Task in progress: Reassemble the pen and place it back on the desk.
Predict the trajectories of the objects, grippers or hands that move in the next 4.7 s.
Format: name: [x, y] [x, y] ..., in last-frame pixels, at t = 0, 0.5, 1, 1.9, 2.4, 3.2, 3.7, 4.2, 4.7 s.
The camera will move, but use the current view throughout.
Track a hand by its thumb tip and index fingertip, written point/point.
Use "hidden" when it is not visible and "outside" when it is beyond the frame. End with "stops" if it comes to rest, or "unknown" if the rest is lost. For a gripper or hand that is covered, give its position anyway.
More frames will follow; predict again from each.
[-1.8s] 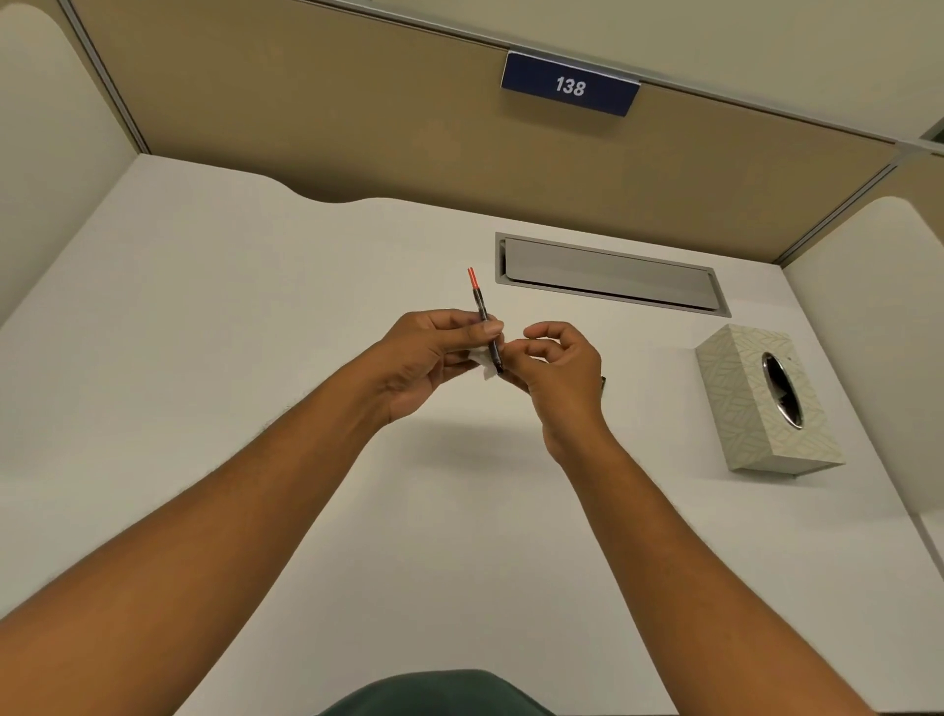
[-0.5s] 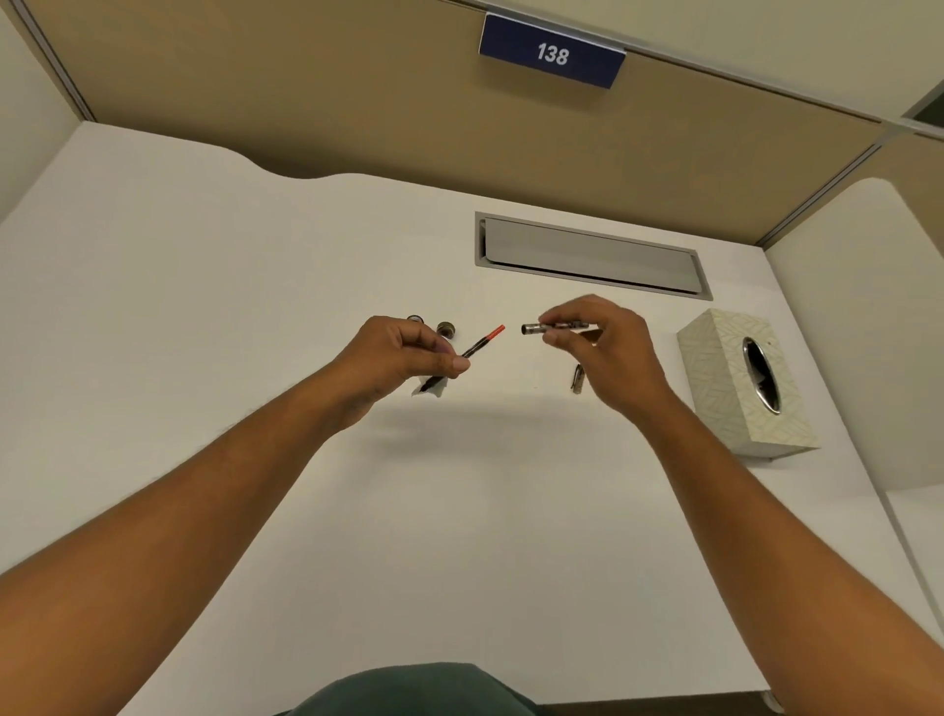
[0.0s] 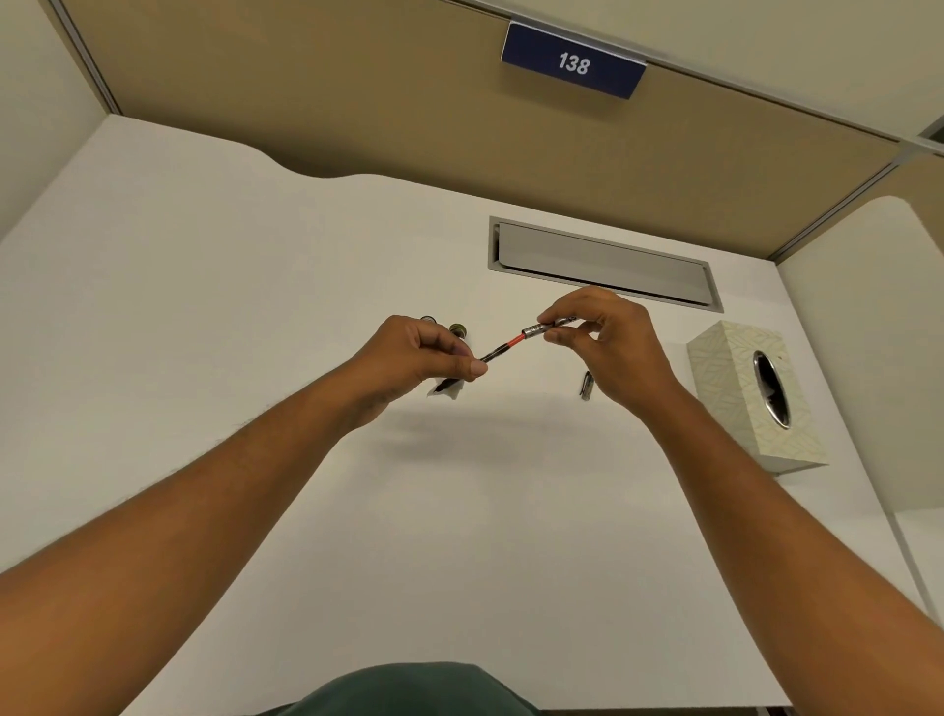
fountain pen nib section with red converter: [484, 359] [460, 362] [452, 329] [464, 302] [464, 305] [499, 318] [517, 323] stops
silver pen barrel: [550, 325] [519, 350] [491, 358] [483, 350] [480, 358] [536, 367] [567, 377] stops
crumpled white tissue: [448, 388] [454, 379] [464, 358] [458, 350] [457, 351] [500, 364] [519, 367] stops
left hand: [482, 374]/[472, 368] [482, 340]/[480, 356] [476, 315]/[470, 317] [465, 312]/[477, 316] [460, 316]/[475, 319] [499, 331]/[515, 334] [524, 334]/[537, 339] [533, 330]/[526, 335] [533, 332]/[526, 336]
right hand: [550, 336]/[542, 322] [514, 361]/[510, 348] [491, 363]/[490, 353] [477, 366]/[482, 358] [473, 371]/[482, 369] [529, 371]/[515, 376] [541, 384]/[544, 377] [533, 384]/[540, 374] [545, 376]/[539, 370]

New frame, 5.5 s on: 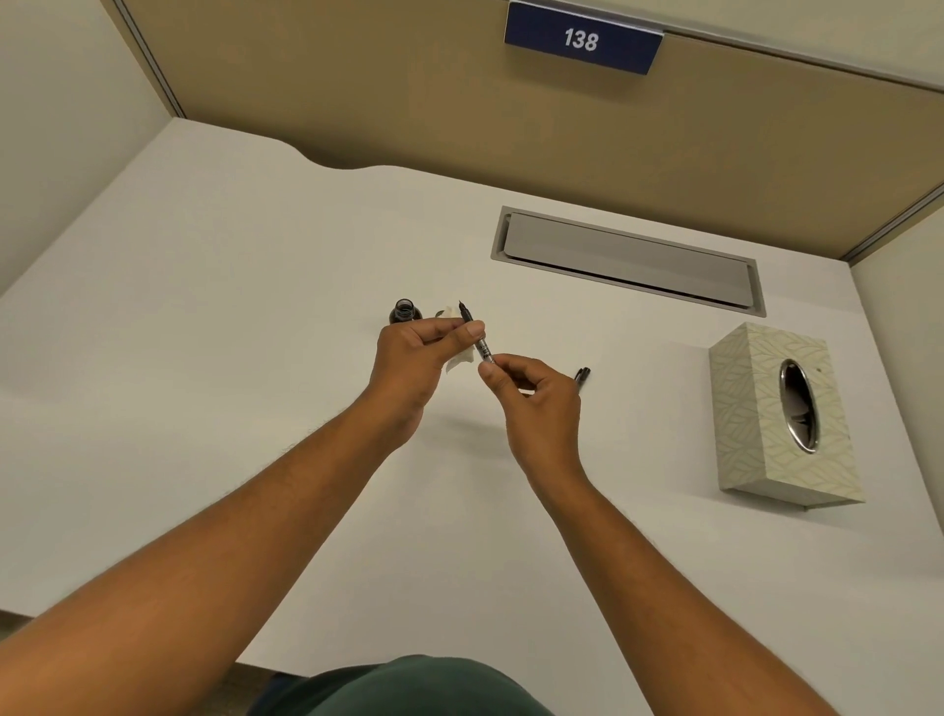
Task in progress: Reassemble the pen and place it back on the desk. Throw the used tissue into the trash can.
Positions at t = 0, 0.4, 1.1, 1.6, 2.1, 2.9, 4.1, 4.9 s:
fountain pen nib section with red converter: [468, 316] [478, 327] [533, 361] [532, 361] [531, 364] [531, 364] hidden hidden
silver pen barrel: [487, 354] [498, 366] [545, 382] [544, 382] [532, 394] [505, 424] hidden hidden
crumpled white tissue: [457, 356] [466, 367] [463, 371] [468, 371] [463, 363] [276, 406] outside outside
left hand: [478, 327]/[479, 330] [489, 336]/[488, 338] [481, 380]/[486, 351] [491, 385]/[487, 355] [485, 379]/[473, 343] [278, 426]/[269, 417] outside outside
right hand: [487, 361]/[492, 358] [492, 373]/[499, 361] [537, 390]/[545, 393] [536, 389]/[542, 392] [538, 377]/[538, 378] [285, 399]/[277, 380] outside outside

